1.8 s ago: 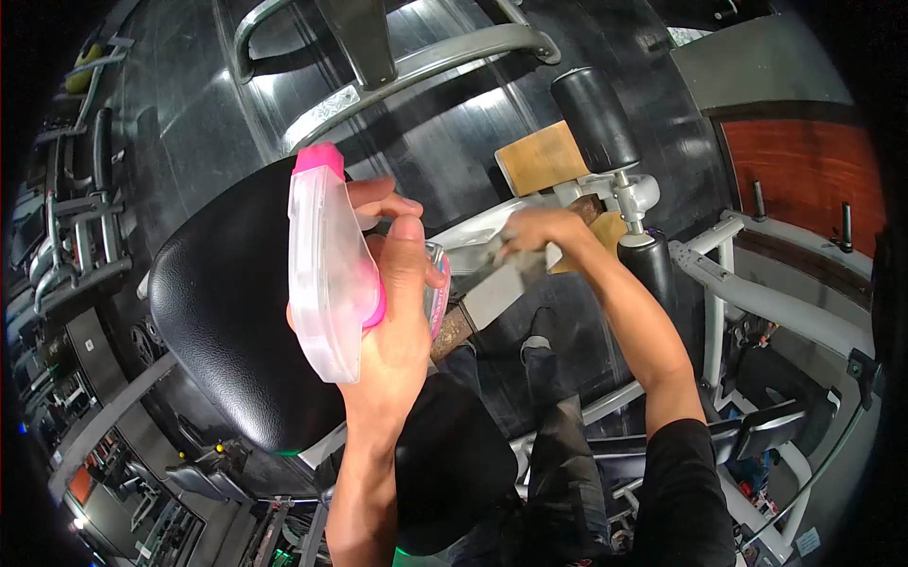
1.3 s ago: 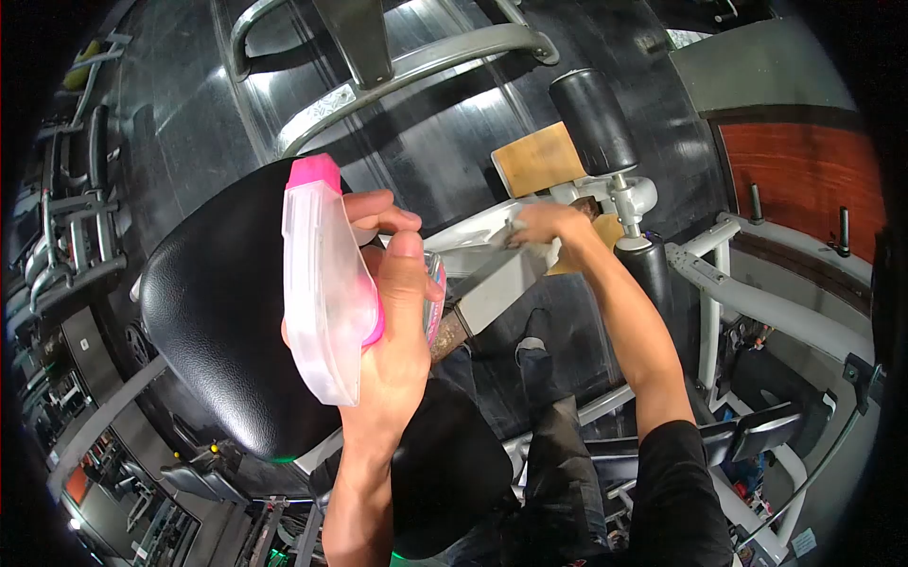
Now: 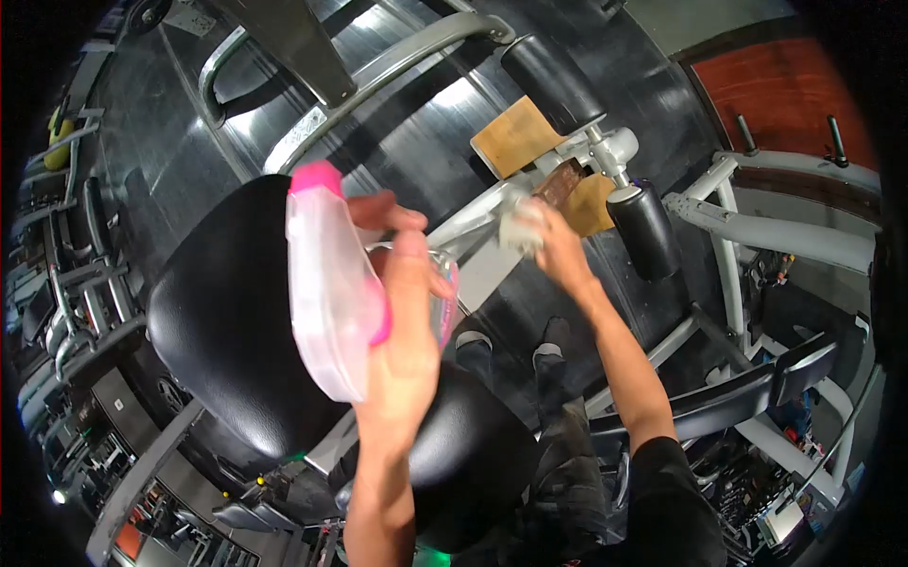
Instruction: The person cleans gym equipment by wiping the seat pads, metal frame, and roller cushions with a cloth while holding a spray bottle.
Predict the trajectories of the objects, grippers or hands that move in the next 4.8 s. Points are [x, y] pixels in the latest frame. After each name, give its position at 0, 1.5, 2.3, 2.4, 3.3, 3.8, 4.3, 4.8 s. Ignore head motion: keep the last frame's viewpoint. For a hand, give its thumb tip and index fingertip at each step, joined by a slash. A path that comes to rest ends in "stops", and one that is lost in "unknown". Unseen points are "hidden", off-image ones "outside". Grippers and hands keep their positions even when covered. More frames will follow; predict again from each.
clear spray bottle with pink nozzle: [372, 288] [507, 288] [508, 283] [506, 283] [511, 285] [510, 276] [520, 291] [627, 318]
off-white cleaning cloth: [521, 227] [556, 229] [540, 251] [534, 257] [473, 332] [548, 225] [449, 360] [648, 350]
left hand: [404, 222]/[365, 178] [526, 239]/[491, 197] [524, 231]/[493, 190] [524, 232]/[493, 191] [528, 236]/[498, 196] [524, 225]/[497, 192] [531, 248]/[508, 218] [651, 327]/[640, 317]
right hand: [529, 238]/[517, 215] [561, 224]/[551, 219] [540, 248]/[530, 243] [527, 256]/[518, 250] [479, 322]/[458, 321] [539, 227]/[539, 219] [454, 368]/[444, 346] [658, 354]/[649, 343]

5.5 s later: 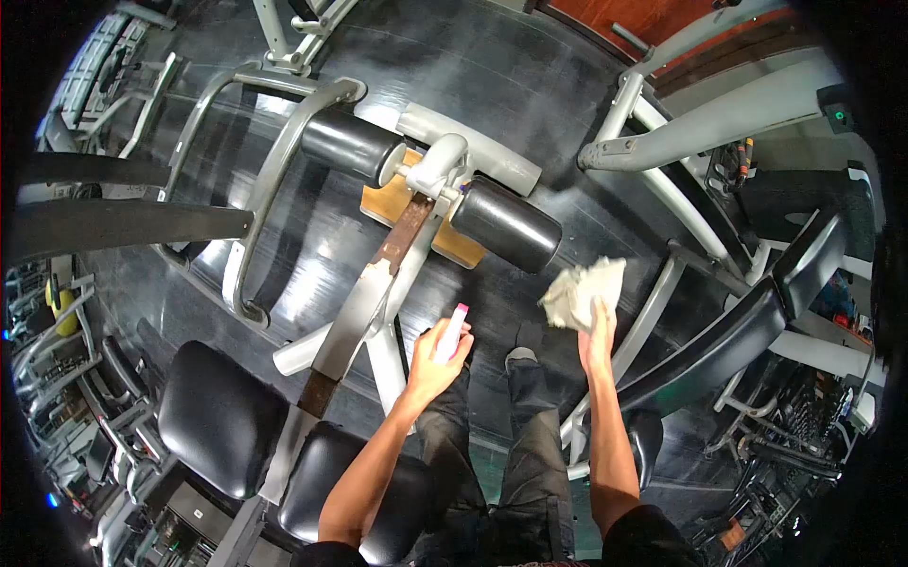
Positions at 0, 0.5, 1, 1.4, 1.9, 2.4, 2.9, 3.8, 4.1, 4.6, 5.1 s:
off-white cleaning cloth: [583, 295] [484, 216] [474, 194] [533, 237] [510, 219] [460, 188] [573, 205] [473, 210] [570, 252] [483, 212] [557, 209]
left hand: [471, 335]/[465, 326] [462, 321]/[461, 315] [462, 321]/[460, 315] [458, 315]/[455, 309] stops
right hand: [595, 296]/[589, 282] [486, 243]/[463, 229] [479, 222]/[458, 193] [543, 255]/[521, 226] [528, 234]/[509, 210] [478, 204]/[460, 178] [577, 202]/[577, 195] [494, 227]/[466, 210] [580, 255]/[576, 230] [508, 229]/[484, 206] [555, 216]/[559, 205]

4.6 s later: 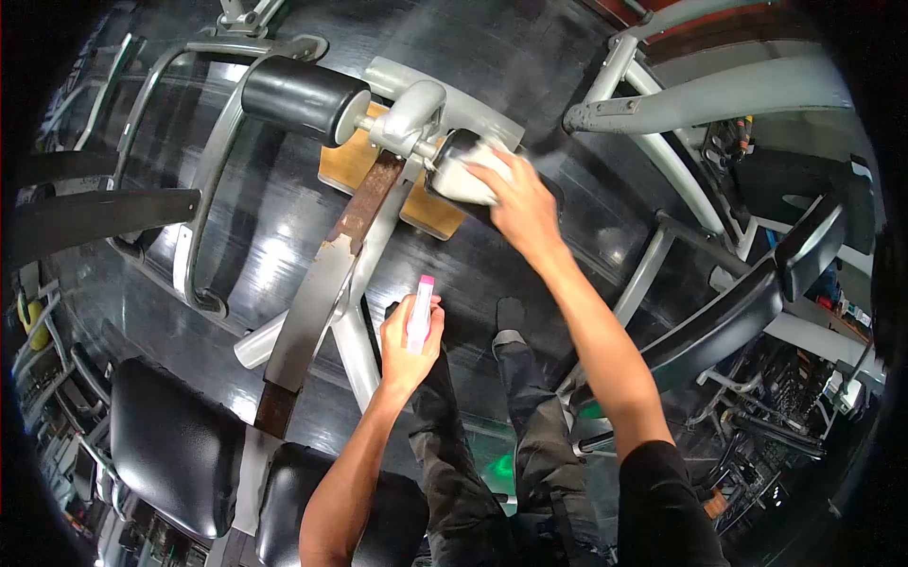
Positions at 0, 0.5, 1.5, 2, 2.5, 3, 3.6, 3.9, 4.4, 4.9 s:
off-white cleaning cloth: [470, 172] [559, 171] [525, 213] [453, 138] [553, 218] [498, 160] [514, 146] [507, 162] [474, 194] [508, 229]
right hand: [501, 193]/[472, 164] [557, 179]/[560, 166] [549, 235]/[518, 215] [472, 168]/[447, 132] [577, 240]/[561, 204] [513, 167]/[509, 137] [514, 159]/[514, 132] [512, 175]/[512, 145] [481, 210]/[469, 174] [527, 242]/[502, 226]

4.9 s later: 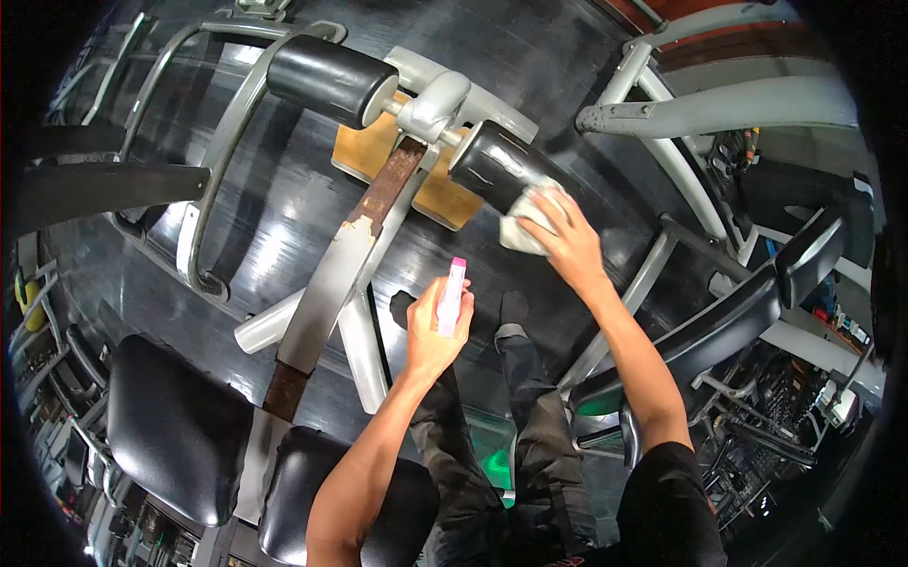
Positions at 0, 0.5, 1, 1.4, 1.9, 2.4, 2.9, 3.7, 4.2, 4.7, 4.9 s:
clear spray bottle with pink nozzle: [450, 302] [458, 307] [466, 309] [467, 310] [472, 314] [482, 323] [472, 317] [472, 316] [459, 306] stops
off-white cleaning cloth: [529, 220] [467, 151] [604, 203] [478, 155] [578, 178] [557, 203] [482, 149] [567, 157] [544, 187] [555, 199] [548, 231]
left hand: [470, 293]/[463, 283] [475, 297]/[471, 286] [480, 301]/[478, 289] [479, 302]/[478, 289] [487, 310]/[486, 296] [491, 318]/[490, 303] [487, 309]/[486, 300] [484, 307]/[483, 293] [476, 297]/[473, 287] stops
right hand: [547, 234]/[524, 215] [499, 165]/[475, 134] [606, 216]/[611, 180] [506, 179]/[477, 139] [592, 203]/[590, 152] [584, 233]/[563, 192] [511, 177]/[480, 136] [571, 175]/[577, 139] [571, 212]/[550, 174] [566, 222]/[559, 185] [559, 253]/[537, 228]

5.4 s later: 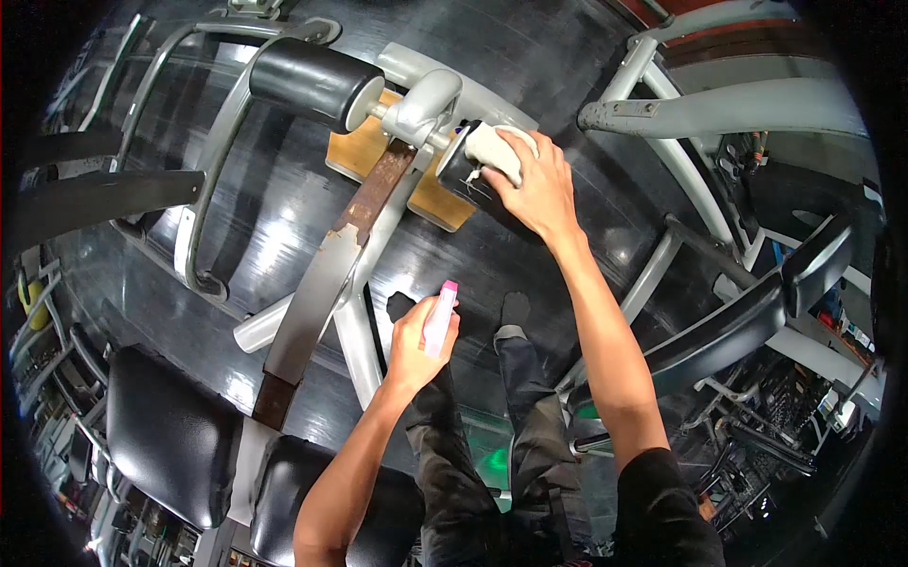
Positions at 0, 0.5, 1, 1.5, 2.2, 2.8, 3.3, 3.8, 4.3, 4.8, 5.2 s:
clear spray bottle with pink nozzle: [437, 322] [444, 324] [447, 324] [447, 325] [455, 330] [451, 327] [452, 329] [443, 320] [369, 254] [397, 181] [402, 170]
off-white cleaning cloth: [495, 150] [525, 110] [561, 217] [473, 158] [467, 159] [496, 119] [545, 229] [485, 119] [474, 127] stops
left hand: [455, 313]/[451, 301] [457, 316]/[455, 301] [460, 317]/[458, 302] [460, 319]/[458, 304] [462, 329]/[464, 312] [459, 322]/[459, 305] [458, 324]/[454, 307] [451, 318]/[447, 301] [397, 232]/[387, 217] [416, 165]/[413, 163] [424, 156]/[420, 160]
right hand: [503, 170]/[504, 128] [535, 129]/[531, 92] [587, 231]/[564, 198] [505, 182]/[477, 142] [487, 186]/[456, 150] [506, 142]/[507, 117] [571, 260]/[540, 231] [490, 135]/[498, 107] [480, 140]/[481, 107] stops

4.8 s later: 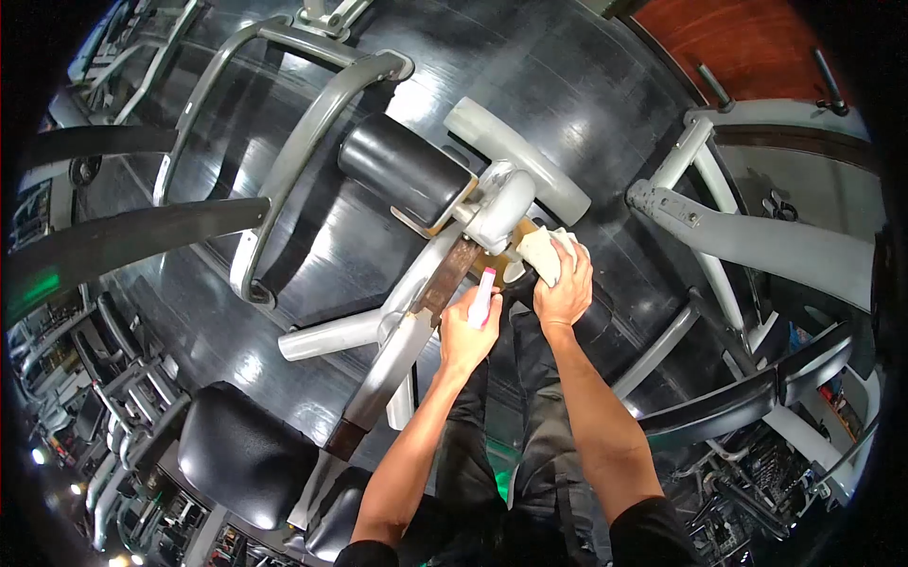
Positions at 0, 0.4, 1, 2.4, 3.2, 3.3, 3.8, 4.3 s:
clear spray bottle with pink nozzle: [480, 302] [484, 293] [469, 304] [432, 371] [431, 364] [443, 349] [455, 318] [449, 324]
off-white cleaning cloth: [543, 252] [544, 254] [518, 173] [479, 240] [512, 195] [515, 180] [482, 163] [492, 187]
left hand: [497, 292]/[494, 286] [504, 284]/[499, 283] [493, 294]/[490, 286] [450, 356]/[447, 343] [455, 351]/[453, 335] [468, 335]/[466, 318] [479, 302]/[472, 286] [478, 306]/[471, 288]
right hand: [551, 262]/[557, 236] [546, 264]/[554, 238] [527, 190]/[531, 160] [502, 262]/[466, 244] [509, 210]/[517, 182] [514, 193]/[524, 168] [483, 166]/[498, 168] [504, 209]/[489, 194]

